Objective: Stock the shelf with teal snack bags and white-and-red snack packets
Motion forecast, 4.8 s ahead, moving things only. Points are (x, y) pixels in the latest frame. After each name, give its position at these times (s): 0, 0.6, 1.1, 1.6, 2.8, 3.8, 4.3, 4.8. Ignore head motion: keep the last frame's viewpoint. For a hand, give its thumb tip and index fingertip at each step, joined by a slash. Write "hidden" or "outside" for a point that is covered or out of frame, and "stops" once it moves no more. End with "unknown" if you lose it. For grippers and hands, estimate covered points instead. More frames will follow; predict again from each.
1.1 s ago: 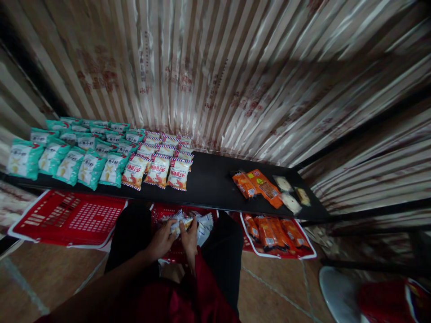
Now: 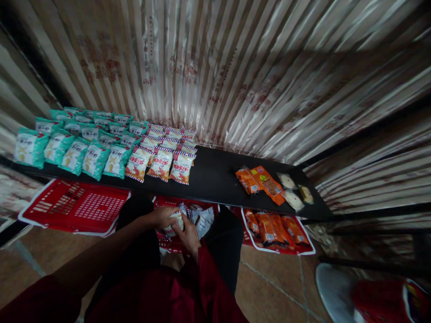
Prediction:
white-and-red snack packet: (175, 222) (178, 218) (184, 213) (189, 211) (194, 203) (202, 198) (210, 185) (212, 173)
left hand: (175, 220)/(180, 216) (179, 214)/(180, 210) (185, 208)/(184, 204) (187, 214)/(186, 206) (190, 208)/(188, 201) (194, 207)/(195, 198) (201, 193)/(201, 185) (203, 180)/(203, 174)
right hand: (174, 225)/(176, 212) (181, 218)/(180, 213) (191, 212)/(187, 209) (195, 210)/(189, 208) (197, 210)/(195, 205) (206, 205)/(205, 199) (213, 189)/(212, 186) (215, 177)/(213, 177)

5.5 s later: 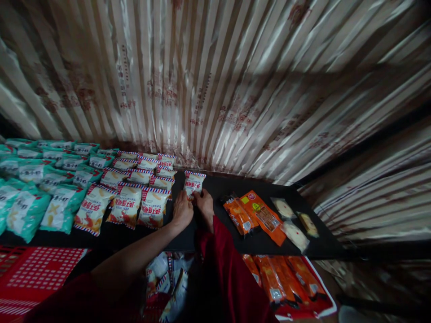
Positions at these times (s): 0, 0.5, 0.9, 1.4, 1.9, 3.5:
white-and-red snack packet: (193, 185) (191, 176) (189, 171) (185, 169) (184, 169) (182, 174)
left hand: (189, 204)/(188, 191) (188, 189)/(186, 183) (187, 183)/(184, 178) (185, 182)/(183, 177) (185, 183)/(184, 178) (187, 236)/(192, 226)
right hand: (196, 192)/(195, 191) (194, 182)/(193, 183) (192, 177)/(192, 176) (187, 177)/(192, 173) (186, 181)/(190, 171) (187, 228)/(184, 217)

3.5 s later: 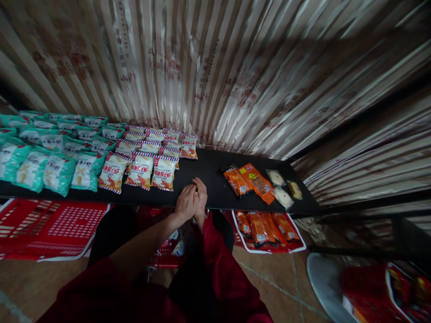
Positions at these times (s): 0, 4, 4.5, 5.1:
left hand: (194, 194)/(198, 188) (170, 238)/(167, 237) (168, 231)/(167, 234) unknown
right hand: (194, 189)/(191, 181) (177, 229)/(171, 229) (172, 232)/(168, 231) (165, 238)/(161, 238)

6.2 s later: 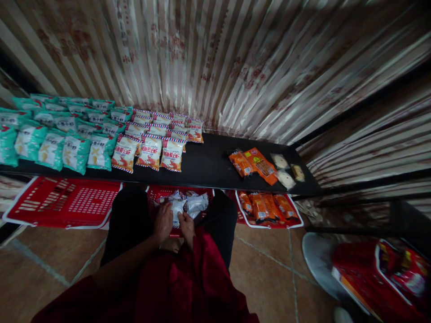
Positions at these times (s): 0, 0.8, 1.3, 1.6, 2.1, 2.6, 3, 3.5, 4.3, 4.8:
left hand: (170, 212)/(173, 205) (181, 228)/(181, 210) (179, 225)/(179, 210) (177, 220)/(177, 206) (175, 216)/(177, 207) (174, 213)/(177, 207) (175, 210)/(177, 208) unknown
right hand: (178, 211)/(176, 214) (181, 212)/(180, 219) (182, 211)/(181, 222) (181, 213)/(178, 214) (180, 216)/(181, 205) (177, 215)/(176, 204) (178, 214)/(177, 206) (180, 212)/(179, 210) (185, 210)/(183, 209) (186, 210)/(182, 212)

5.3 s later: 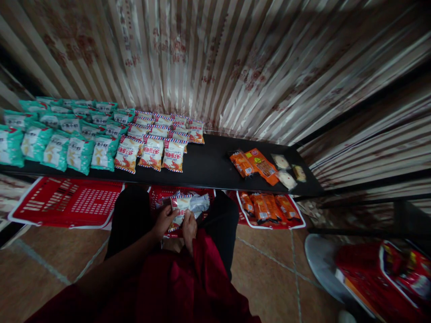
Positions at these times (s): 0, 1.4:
right hand: (189, 211)/(183, 214) (177, 225)/(182, 209)

